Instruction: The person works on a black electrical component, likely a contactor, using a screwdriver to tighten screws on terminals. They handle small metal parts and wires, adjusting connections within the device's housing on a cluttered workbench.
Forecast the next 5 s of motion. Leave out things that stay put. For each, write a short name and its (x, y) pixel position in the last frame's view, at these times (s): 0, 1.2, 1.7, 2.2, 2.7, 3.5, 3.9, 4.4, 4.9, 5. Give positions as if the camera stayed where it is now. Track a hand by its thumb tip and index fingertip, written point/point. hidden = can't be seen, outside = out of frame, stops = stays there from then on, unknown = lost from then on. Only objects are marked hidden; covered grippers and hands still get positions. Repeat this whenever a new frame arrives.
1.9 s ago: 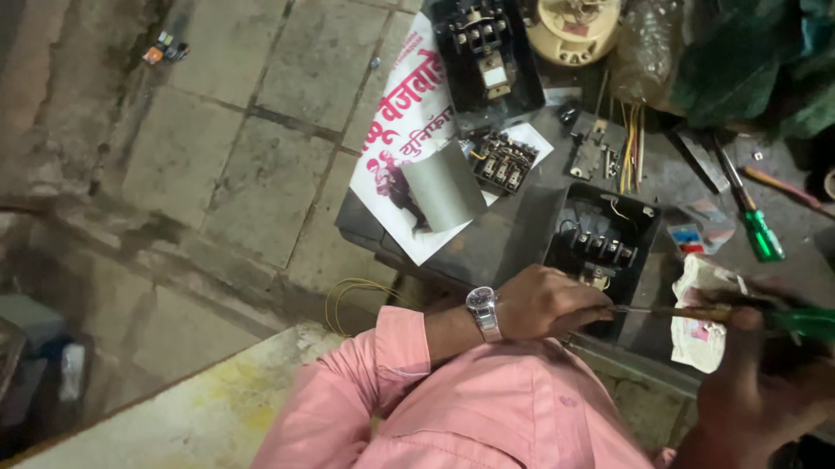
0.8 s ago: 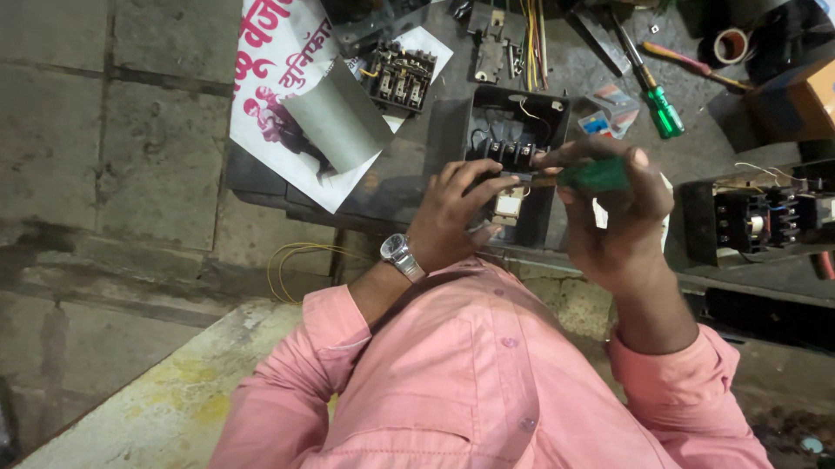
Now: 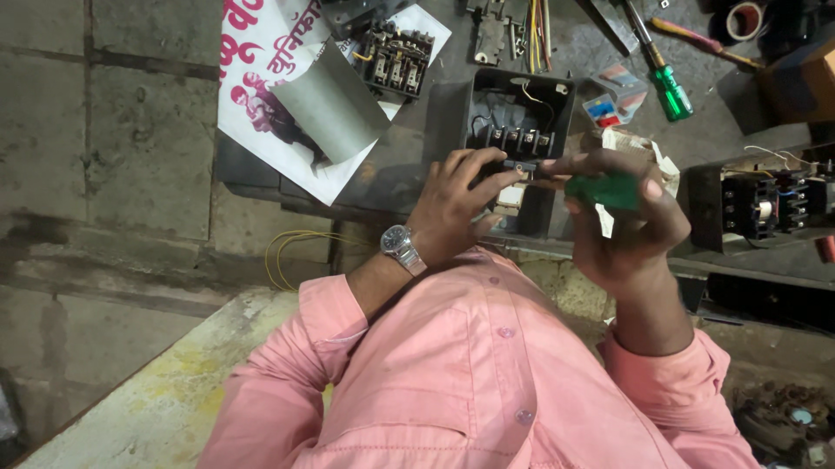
green-handled screwdriver with yellow-sleeved shaft: (583, 188) (588, 189) (579, 154) (582, 179) (587, 180) (584, 191) (619, 227) (602, 220) (592, 217) (586, 210)
open black starter housing with terminals: (514, 151) (529, 150) (543, 151) (546, 157) (544, 155) (547, 152) (557, 143) (580, 133) (553, 149) (553, 145)
left hand: (495, 219)/(518, 172) (498, 221)/(520, 166) (503, 225)/(526, 166) (497, 227)/(527, 167) (501, 224)/(526, 164) (503, 225)/(528, 166) (495, 180)/(481, 158) (486, 170)/(468, 179) (505, 179)/(469, 169) (507, 183)/(469, 170)
right hand: (575, 187)/(640, 187) (645, 207)/(649, 172) (602, 168)/(605, 118) (606, 164)/(596, 130) (616, 187)/(635, 151) (610, 179)/(592, 171) (605, 255)/(605, 257) (632, 228)/(588, 253) (557, 193)/(572, 190) (552, 193)/(565, 194)

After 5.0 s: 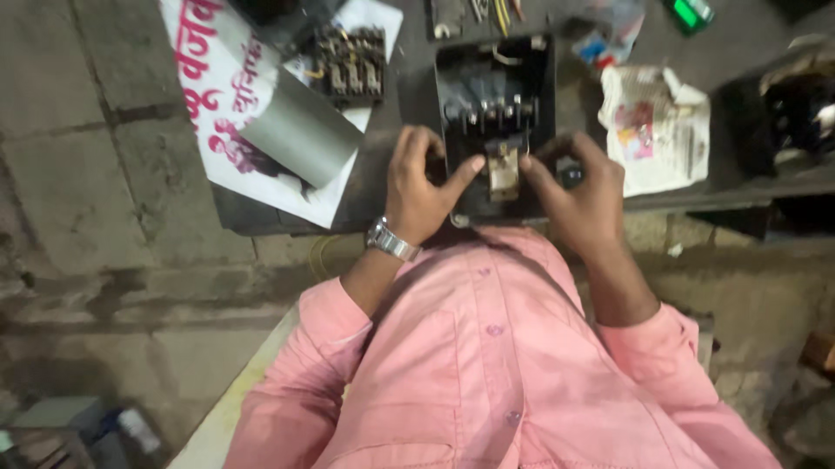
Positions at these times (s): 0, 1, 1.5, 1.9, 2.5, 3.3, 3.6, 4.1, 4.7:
green-handled screwdriver with yellow-sleeved shaft: (569, 171) (579, 183) (615, 190) (601, 192) (604, 186) (598, 196) (598, 194) (594, 196) (587, 181)
open black starter housing with terminals: (496, 128) (519, 134) (591, 130) (576, 136) (570, 126) (565, 140) (562, 142) (556, 149) (545, 128)
black contact carrier with brass bracket and white label: (502, 169) (512, 187) (573, 213) (568, 213) (574, 207) (571, 211) (569, 211) (560, 215) (536, 197)
left hand: (478, 163)/(436, 160) (503, 169)/(451, 129) (563, 175)/(490, 114) (557, 179)/(478, 121) (560, 196)/(491, 119) (558, 192)/(504, 121) (557, 188)/(489, 127) (545, 179)/(477, 133) (529, 166)/(469, 116)
right hand: (527, 162)/(543, 158) (531, 169)/(568, 121) (576, 192)/(587, 135) (567, 196)/(572, 148) (583, 191)/(578, 154) (576, 197)/(572, 165) (577, 195)/(572, 164) (567, 199)/(569, 161) (549, 192)/(577, 128)

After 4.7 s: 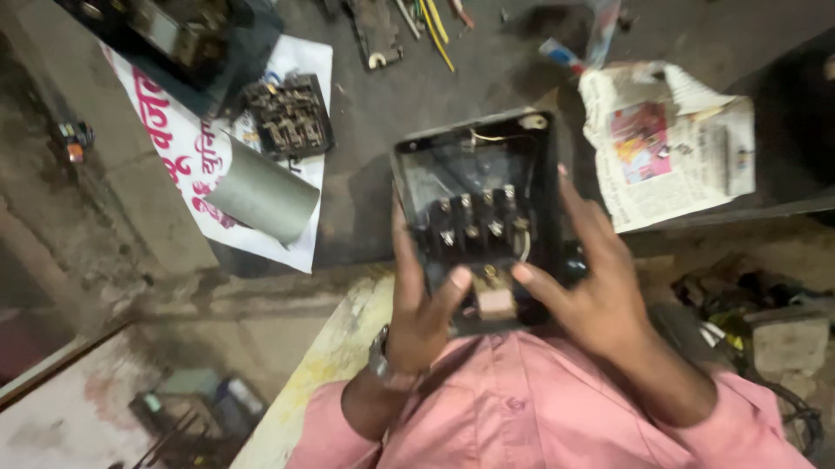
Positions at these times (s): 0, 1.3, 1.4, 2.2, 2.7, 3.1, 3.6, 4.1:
green-handled screwdriver with yellow-sleeved shaft: (574, 258) outside outside outside outside outside outside outside
open black starter housing with terminals: (483, 221) (413, 243) (413, 242) (386, 266) (356, 269) stops
black contact carrier with brass bracket and white label: (493, 290) (429, 303) (429, 302) (401, 323) hidden hidden hidden hidden
left hand: (466, 271)/(403, 189) (411, 315)/(434, 292) (412, 314)/(435, 291) (431, 343)/(414, 313) (409, 340)/(371, 309) (372, 391)/(349, 376) (328, 387)/(288, 353) (344, 401)/(312, 369)
right hand: (519, 274)/(567, 173) outside outside outside outside/(289, 468) outside outside outside

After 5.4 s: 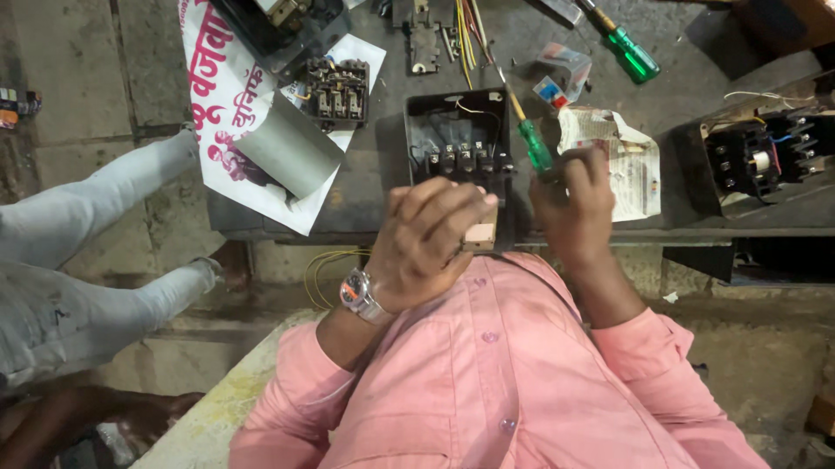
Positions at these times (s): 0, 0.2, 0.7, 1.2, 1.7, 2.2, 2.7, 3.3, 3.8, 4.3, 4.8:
open black starter housing with terminals: (459, 167) (459, 167) (459, 167) (459, 167) (459, 167) (457, 172) (419, 138) stops
black contact carrier with brass bracket and white label: (479, 224) (474, 202) (477, 198) (453, 177) (368, 205) (361, 218) (412, 207) (428, 204) (480, 231) (461, 209) (454, 222)
left hand: (470, 246)/(486, 204) (480, 236)/(506, 229) (477, 220)/(487, 206) (463, 218)/(467, 189) (393, 232)/(350, 173) (371, 236)/(338, 185) (390, 242)/(398, 153) (416, 242)/(419, 141) (487, 256)/(462, 170) (452, 231)/(443, 149) (452, 238)/(441, 163)
right hand: (537, 179)/(553, 175) (525, 183)/(537, 175) (487, 208)/(500, 201) (480, 205)/(489, 192) (555, 207)/(556, 206) (501, 209)/(513, 207) (509, 185)/(504, 172) (496, 192)/(504, 179) (479, 237)/(463, 206) (489, 223)/(481, 194) (486, 229)/(485, 225)

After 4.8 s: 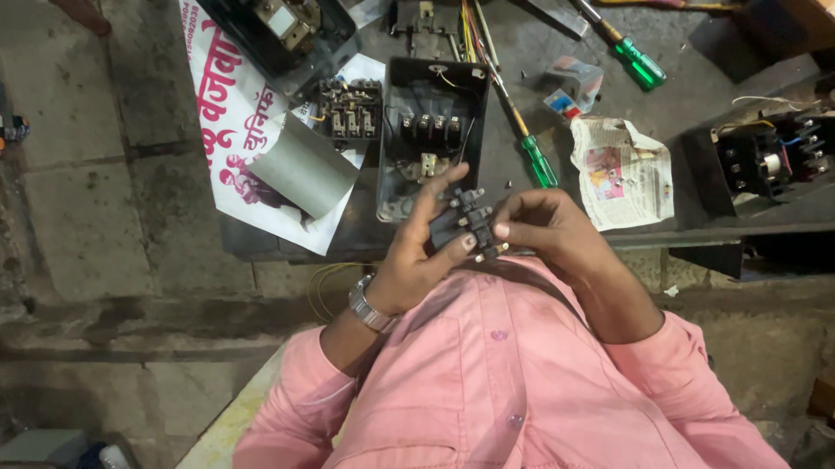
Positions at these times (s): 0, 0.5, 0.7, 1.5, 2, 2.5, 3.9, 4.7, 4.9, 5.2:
black contact carrier with brass bracket and white label: (470, 227) (463, 239) (466, 251) (483, 237) (483, 241) (494, 278) (492, 267) (519, 194) (522, 157) (539, 114)
small clear plastic packet with red and blue label: (573, 89) (573, 89) (573, 89) (573, 89) (573, 89) (573, 89) (573, 89) (573, 89) (572, 74) (731, 7)
left hand: (470, 242)/(456, 170) (469, 258)/(469, 212) (468, 270)/(474, 228) (477, 237)/(478, 196) (479, 245)/(487, 214) (486, 275)/(502, 254) (483, 247)/(489, 235) (514, 210)/(509, 146) (528, 185)/(516, 110) (549, 144)/(535, 73)
right hand: (499, 233)/(498, 230) (493, 248)/(492, 248) (504, 265)/(506, 257) (570, 187)/(569, 175) (506, 235)/(503, 234) (518, 274)/(523, 268) (509, 246)/(509, 231) (600, 100)/(602, 75) (554, 105)/(561, 97) (675, 72)/(684, 88)

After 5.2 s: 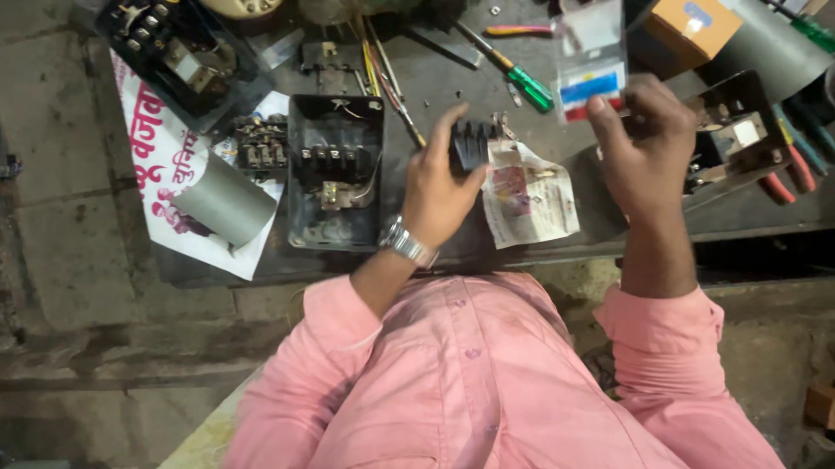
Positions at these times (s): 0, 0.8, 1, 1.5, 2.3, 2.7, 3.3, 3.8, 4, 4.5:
green-handled screwdriver with yellow-sleeved shaft: (415, 134) (415, 134) (415, 134) (428, 153) (469, 271) (493, 268) (528, 259) (500, 220) (492, 225) (472, 245)
black contact carrier with brass bracket and white label: (472, 142) (469, 116) stops
small clear plastic packet with red and blue label: (588, 63) (514, 208) (463, 251) (399, 267) (430, 235) (454, 229) (456, 239) (460, 242) (464, 250) (481, 224)
left hand: (486, 170)/(462, 105) (500, 238)/(497, 189) (447, 245)/(444, 231) (441, 260)/(413, 254) (452, 225)/(451, 230) (455, 229)/(452, 224) (453, 236)/(453, 230) (462, 242)/(464, 238) (470, 243)/(468, 244) (457, 213)/(455, 226)
right hand: (594, 99)/(605, 113) (516, 232)/(505, 221) (498, 244)/(488, 248) (451, 182)/(452, 146) (506, 292)/(498, 263) (515, 295)/(504, 265) (542, 279)/(540, 251) (482, 252)/(486, 248) (474, 250)/(474, 238) (473, 246)/(476, 237)

